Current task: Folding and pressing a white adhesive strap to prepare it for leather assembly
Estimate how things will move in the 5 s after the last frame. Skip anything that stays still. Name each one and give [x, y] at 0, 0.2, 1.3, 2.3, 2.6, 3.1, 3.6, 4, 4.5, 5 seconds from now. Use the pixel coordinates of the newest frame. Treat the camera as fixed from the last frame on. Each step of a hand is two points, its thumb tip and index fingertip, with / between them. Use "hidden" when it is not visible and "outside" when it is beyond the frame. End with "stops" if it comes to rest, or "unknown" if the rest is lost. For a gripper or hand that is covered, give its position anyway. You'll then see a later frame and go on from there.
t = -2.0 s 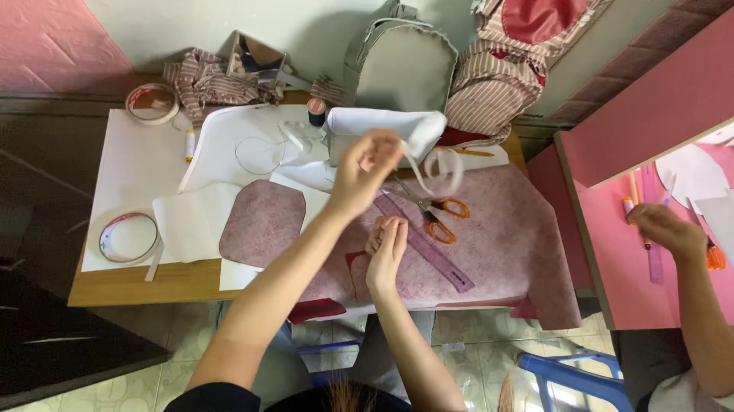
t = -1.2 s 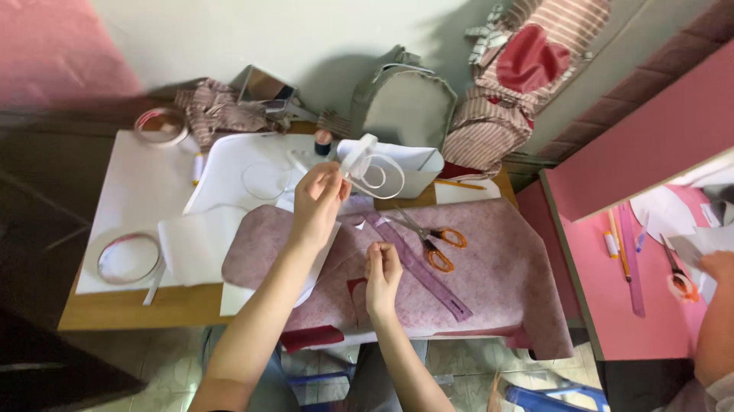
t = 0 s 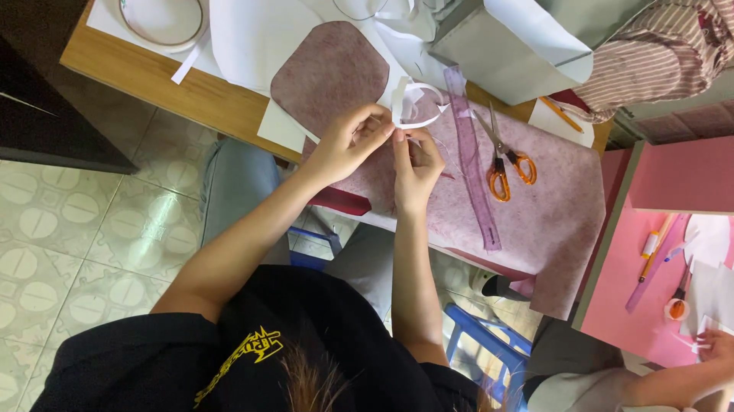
white adhesive strap: [409, 110] [409, 107] [383, 115] [405, 122] [408, 119] [409, 122] [405, 122] [398, 114] [380, 117] [393, 133]
left hand: [392, 129]/[394, 117] [393, 128]/[395, 117] [372, 117]/[345, 51] [399, 138]/[397, 135] [397, 137]/[397, 136] [392, 133]/[395, 131] [385, 122]/[387, 123] [392, 131]/[392, 117] [383, 120]/[388, 111] [391, 129]/[392, 129]
right hand: [399, 133]/[400, 131] [401, 132]/[402, 123] [404, 136]/[402, 132] [402, 136]/[398, 130] [403, 136]/[405, 131] [393, 136]/[400, 128] [391, 136]/[387, 125] [392, 138]/[387, 122] [380, 140]/[380, 122] [419, 137]/[423, 113]

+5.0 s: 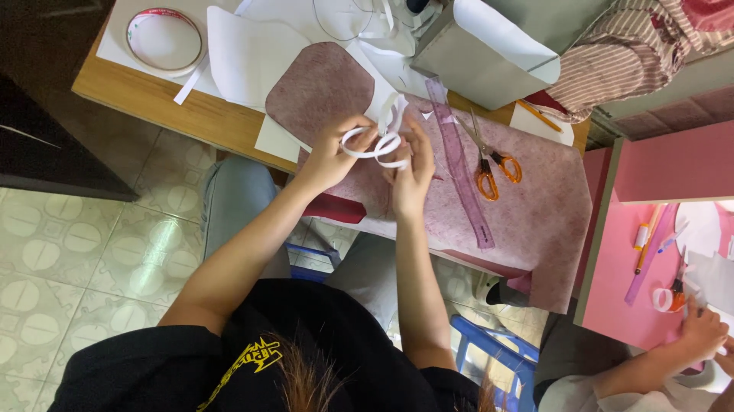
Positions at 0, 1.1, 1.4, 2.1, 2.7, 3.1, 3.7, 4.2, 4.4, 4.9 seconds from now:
white adhesive strap: [382, 137] [385, 150] [383, 148] [380, 156] [378, 163] [375, 163] [375, 163] [371, 167] [372, 165] [383, 150]
left hand: [379, 133]/[380, 134] [391, 143]/[388, 153] [389, 139]/[388, 148] [388, 141]/[393, 147] [386, 139]/[386, 138] [385, 143]/[385, 144] [390, 147]/[383, 151] [391, 150]/[383, 157] [390, 145]/[384, 154] [384, 153]/[394, 136]
right hand: [406, 140]/[408, 118] [391, 152]/[391, 147] [392, 151]/[389, 147] [392, 152]/[387, 147] [400, 159]/[388, 161] [399, 146]/[393, 140] [393, 147]/[391, 143] [386, 153]/[390, 150] [387, 154]/[389, 153] [395, 153]/[398, 146]

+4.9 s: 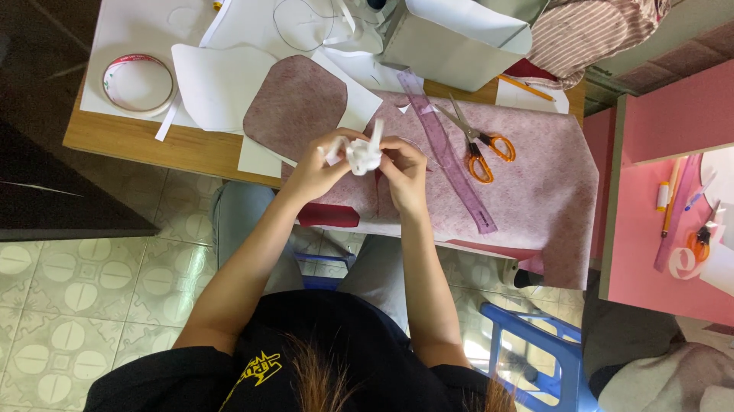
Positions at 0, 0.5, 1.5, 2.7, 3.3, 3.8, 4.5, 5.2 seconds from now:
white adhesive strap: [361, 153] [355, 147] [402, 148] [393, 136] [391, 154] [383, 145] [392, 164] [377, 165]
left hand: [362, 156]/[369, 138] [355, 142]/[361, 142] [250, 88]/[253, 82] outside [369, 181]/[376, 137] [305, 123]/[322, 117] [379, 154]/[382, 135] [370, 152]/[376, 142]
right hand: [376, 154]/[377, 146] [368, 156]/[372, 150] [400, 140]/[397, 142] [385, 145]/[386, 143] [387, 151]/[387, 148] [397, 152]/[391, 153] [384, 149]/[387, 148] [375, 152]/[382, 151]

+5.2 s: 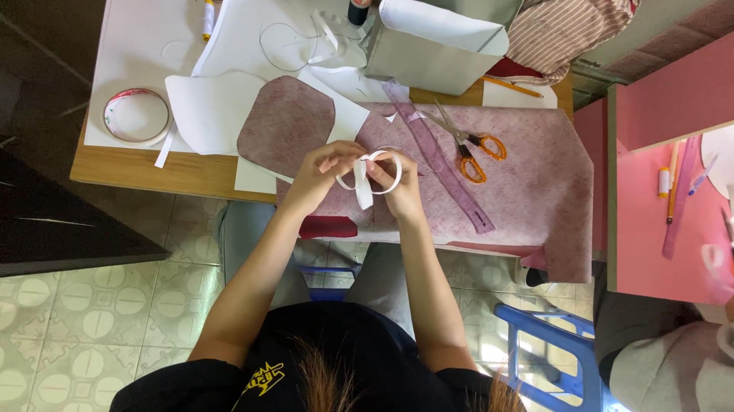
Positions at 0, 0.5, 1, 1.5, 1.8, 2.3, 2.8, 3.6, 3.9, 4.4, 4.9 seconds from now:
white adhesive strap: [366, 175] [370, 175] [375, 185] [365, 182] [365, 184] [339, 173] [351, 177] [359, 180] [357, 178] [351, 178] [362, 177]
left hand: [358, 163]/[363, 152] [366, 172]/[363, 159] [373, 192]/[376, 182] [361, 158]/[364, 150] [366, 164]/[365, 154] [354, 154]/[355, 150] [358, 162]/[358, 158] [355, 163]/[355, 152] [357, 160]/[358, 150] stops
right hand: [363, 162]/[370, 161] [365, 161]/[370, 160] [363, 156]/[365, 162] [359, 164]/[363, 163] [356, 164]/[362, 163] [356, 165]/[356, 156] [355, 167]/[362, 150] [382, 162]/[367, 159] [362, 163]/[364, 162] [366, 157]/[363, 165] [358, 162]/[369, 151]

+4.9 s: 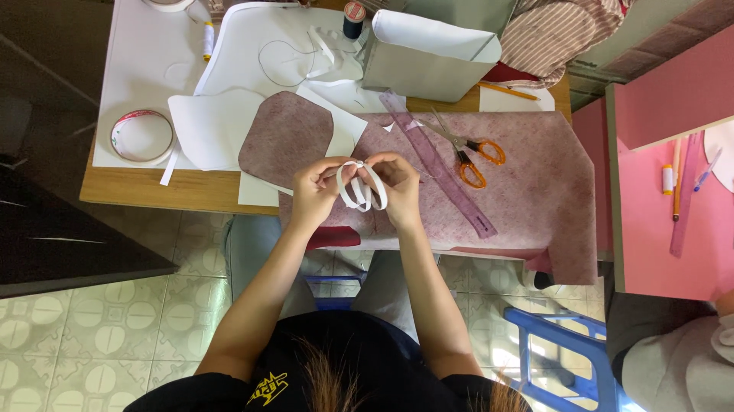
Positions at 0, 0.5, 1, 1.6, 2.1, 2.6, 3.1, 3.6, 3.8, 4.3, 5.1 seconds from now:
left hand: [358, 168]/[354, 161] [359, 167]/[356, 160] [358, 167]/[354, 159] [336, 161]/[351, 148] [316, 149]/[358, 168] [363, 180]/[360, 155] [358, 172]/[361, 162] [356, 170]/[358, 163] [351, 164]/[356, 165] [358, 173]/[358, 167] [353, 167]/[352, 167]
right hand: [356, 172]/[366, 160] [358, 171]/[362, 159] [360, 168]/[361, 160] [369, 163]/[370, 157] [372, 165]/[372, 160] [365, 173]/[366, 163] [360, 171]/[363, 163] [358, 168]/[362, 159] [359, 169]/[361, 162] [358, 175]/[360, 166] [356, 178]/[355, 163]

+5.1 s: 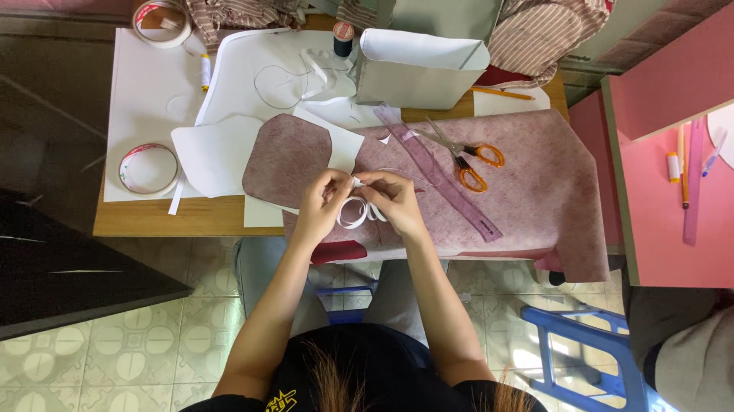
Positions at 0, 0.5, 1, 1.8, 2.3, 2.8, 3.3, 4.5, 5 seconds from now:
white adhesive strap: [359, 204] [359, 203] [358, 206] [363, 188] [368, 178] [372, 168] [376, 163] [345, 208] [344, 215]
left hand: [352, 180]/[351, 181] [354, 181]/[354, 182] [357, 180]/[357, 174] [351, 183]/[350, 163] [348, 183]/[352, 165] [334, 182]/[341, 166] [330, 190]/[329, 176] [268, 323]/[276, 311] [258, 341]/[266, 330]
right hand: [356, 191]/[354, 176] [354, 187]/[355, 177] [358, 181]/[359, 173] [369, 176]/[370, 169] [379, 170]/[381, 164] [392, 163]/[393, 159] stops

